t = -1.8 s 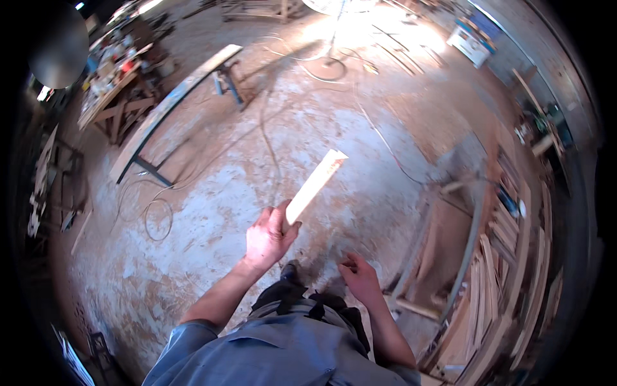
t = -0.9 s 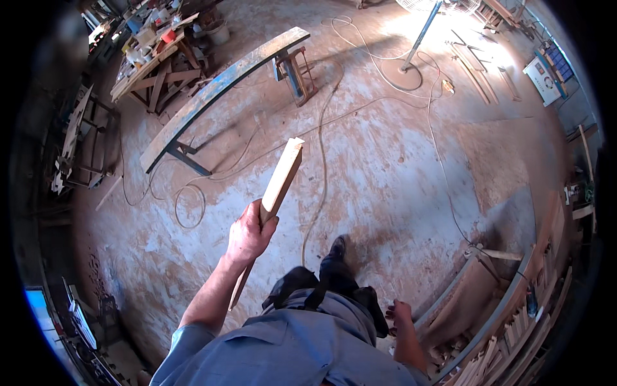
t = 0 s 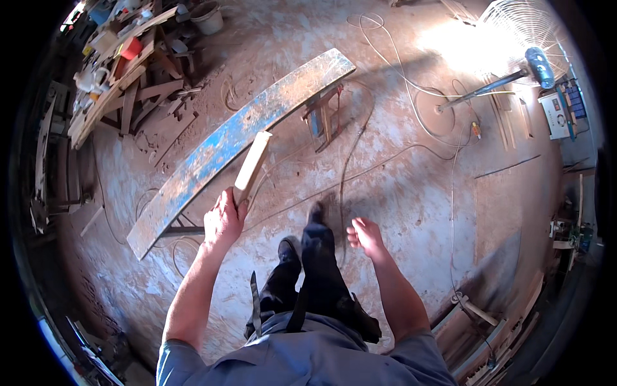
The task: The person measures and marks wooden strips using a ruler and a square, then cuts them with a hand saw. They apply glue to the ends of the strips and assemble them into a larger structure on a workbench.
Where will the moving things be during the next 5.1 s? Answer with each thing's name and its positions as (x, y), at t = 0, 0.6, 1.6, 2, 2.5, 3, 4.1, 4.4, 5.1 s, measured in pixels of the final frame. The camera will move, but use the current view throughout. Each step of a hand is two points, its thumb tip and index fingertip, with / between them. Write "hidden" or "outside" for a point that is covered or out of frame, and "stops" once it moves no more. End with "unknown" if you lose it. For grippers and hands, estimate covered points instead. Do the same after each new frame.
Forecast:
light wooden strip with pointed end: (238, 196) (247, 124) (247, 118) (251, 131) (252, 127) stops
wooden frame saw: (328, 118) (328, 118) (354, 129) (406, 79) (334, 80) (318, 90) (316, 85) stops
pencil: hidden hidden (343, 150) (388, 144) (322, 130) (323, 131) (324, 126) (323, 124) (320, 124)
left hand: (244, 204)/(232, 193) (248, 132)/(249, 110) (259, 114)/(252, 97) (267, 106)/(260, 95) (270, 99)/(264, 84) stops
right hand: (354, 221)/(352, 223) (313, 121)/(321, 125) (352, 135)/(354, 140) (389, 128)/(382, 133) (331, 127)/(321, 130) (328, 133)/(316, 133) (331, 129)/(318, 126) (326, 126)/(317, 125) (324, 122)/(314, 124)

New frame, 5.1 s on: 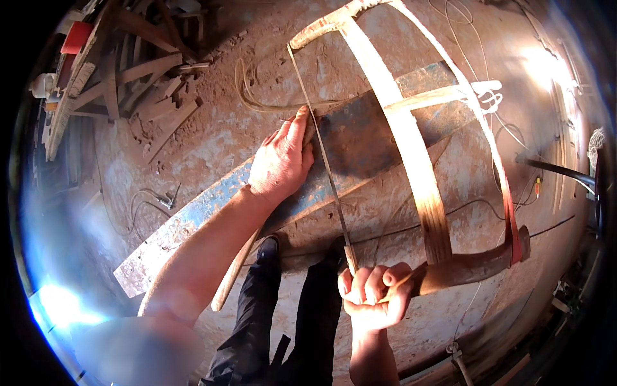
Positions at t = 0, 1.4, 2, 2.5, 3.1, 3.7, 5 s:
wooden frame saw: (407, 133) (404, 141) (394, 136) (393, 153) (382, 132) (380, 155) (512, 173)
left hand: (307, 148)/(304, 110) (309, 150)/(297, 133) (305, 149)/(295, 124) (302, 150)/(293, 126) (300, 152)/(293, 125) (296, 152)/(288, 126) (298, 146)/(286, 125)
right hand: (410, 279)/(391, 283) (393, 273)/(376, 284) (383, 266)/(370, 275) (389, 288)/(369, 294) (367, 239)/(355, 255) (375, 274)/(362, 285) (450, 342)/(436, 331)

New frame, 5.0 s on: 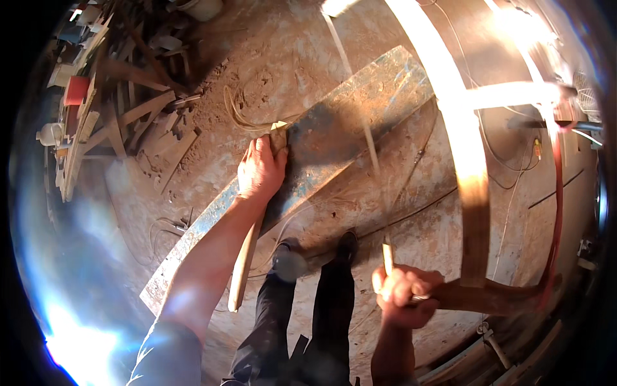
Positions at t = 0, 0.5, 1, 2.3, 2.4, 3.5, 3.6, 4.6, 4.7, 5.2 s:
light wooden strip with pointed end: (256, 214) (283, 215) (291, 219) (288, 221) (288, 223) (289, 221) (289, 221) (292, 224) stops
wooden frame saw: (461, 130) (458, 134) (375, 114) (300, 119) (301, 120) (284, 119) (283, 119) (287, 115) (292, 124) (299, 131)
left hand: (281, 153)/(268, 137) (276, 147)/(254, 138) (275, 142)/(260, 141) (293, 168)/(258, 140) (293, 168)/(259, 139) (294, 166)/(263, 139) (294, 167)/(264, 140) (300, 188)/(268, 159) stops
right hand: (433, 304)/(417, 293) (453, 322)/(427, 319) (408, 304)/(378, 305) (332, 281)/(295, 270) (335, 279)/(296, 269) (313, 271)/(272, 267) (311, 270)/(271, 264) (301, 231)/(288, 242) (318, 266)/(283, 273) (325, 275)/(291, 280)

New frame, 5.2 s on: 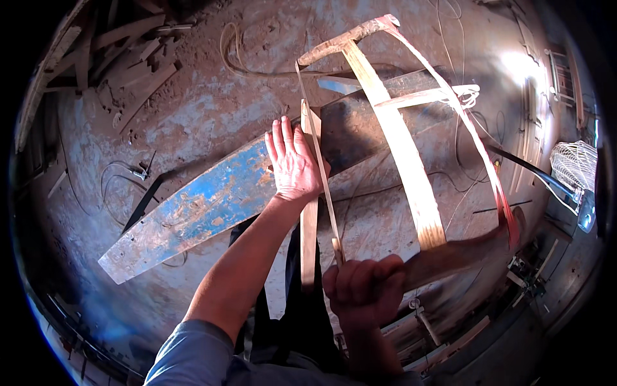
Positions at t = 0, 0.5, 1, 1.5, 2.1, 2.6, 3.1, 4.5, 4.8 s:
light wooden strip with pointed end: (309, 199) (310, 199) (311, 198) (311, 198) (311, 199) (311, 203) (311, 200) (301, 229) (292, 260)
wooden frame saw: (400, 137) (388, 119) (379, 105) (391, 126) (386, 111) (379, 100) (396, 98) (454, 208) (419, 205)
left hand: (321, 160)/(298, 124) (321, 161)/(297, 125) (320, 159)/(297, 123) (321, 160)/(297, 122) (322, 161)/(298, 123) (320, 162)/(297, 125) (322, 158)/(298, 123) (327, 221)/(313, 187) (313, 237)/(304, 212)
right hand: (403, 263)/(380, 268) (389, 218)/(365, 234) (370, 201)/(359, 215) (393, 237)/(369, 241) (394, 216)/(373, 224) (374, 181)/(362, 199) (414, 230)/(390, 227) (442, 241)/(431, 255) (417, 222)/(409, 235)

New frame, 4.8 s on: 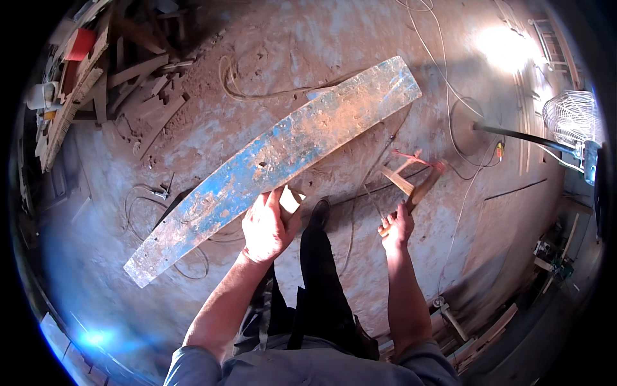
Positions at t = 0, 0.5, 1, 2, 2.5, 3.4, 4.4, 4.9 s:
light wooden strip with pointed end: (275, 227) (268, 234) (255, 239) (260, 246) (319, 292) outside outside (413, 385)
wooden frame saw: (402, 183) (379, 158) (363, 148) (354, 152) stops
left hand: (292, 209)/(278, 185) (285, 211)/(269, 181) (273, 226)/(269, 195) (275, 242)/(274, 217) (336, 349)/(341, 298) outside/(439, 382) (451, 382)/(447, 377) (456, 371)/(454, 369)
right hand: (402, 200)/(397, 213) (377, 162)/(372, 177) (354, 146)/(343, 153) (308, 225)/(310, 210) (299, 309)/(323, 290) (357, 381)/(357, 373) outside outside/(380, 383)

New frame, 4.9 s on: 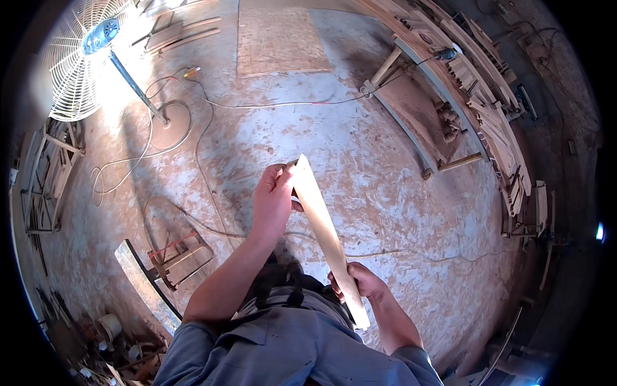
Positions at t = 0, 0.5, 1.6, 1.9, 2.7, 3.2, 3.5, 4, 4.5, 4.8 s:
light wooden strip with pointed end: (329, 238) (352, 200) (410, 126) (478, 161) (492, 159) (496, 161) (495, 160) (489, 148) stops
darker rounded wooden strip: hidden (502, 128) (502, 128) (502, 128) (514, 138) (510, 140) (511, 137) (501, 121) stops
left hand: (293, 168)/(295, 170) (317, 128)/(316, 120) (382, 28)/(381, 37) (437, 84)/(432, 81) (487, 128)/(488, 124) (487, 137)/(488, 135) (489, 131)/(489, 127) (480, 116)/(480, 111) (483, 132)/(481, 132) (484, 134)/(483, 135)
right hand: (350, 266)/(331, 277) (358, 238)/(362, 232) (414, 147)/(420, 148) (470, 160)/(468, 167) (495, 156)/(490, 158) (497, 159)/(493, 160) (495, 158)/(492, 158) (490, 145)/(487, 146) stops

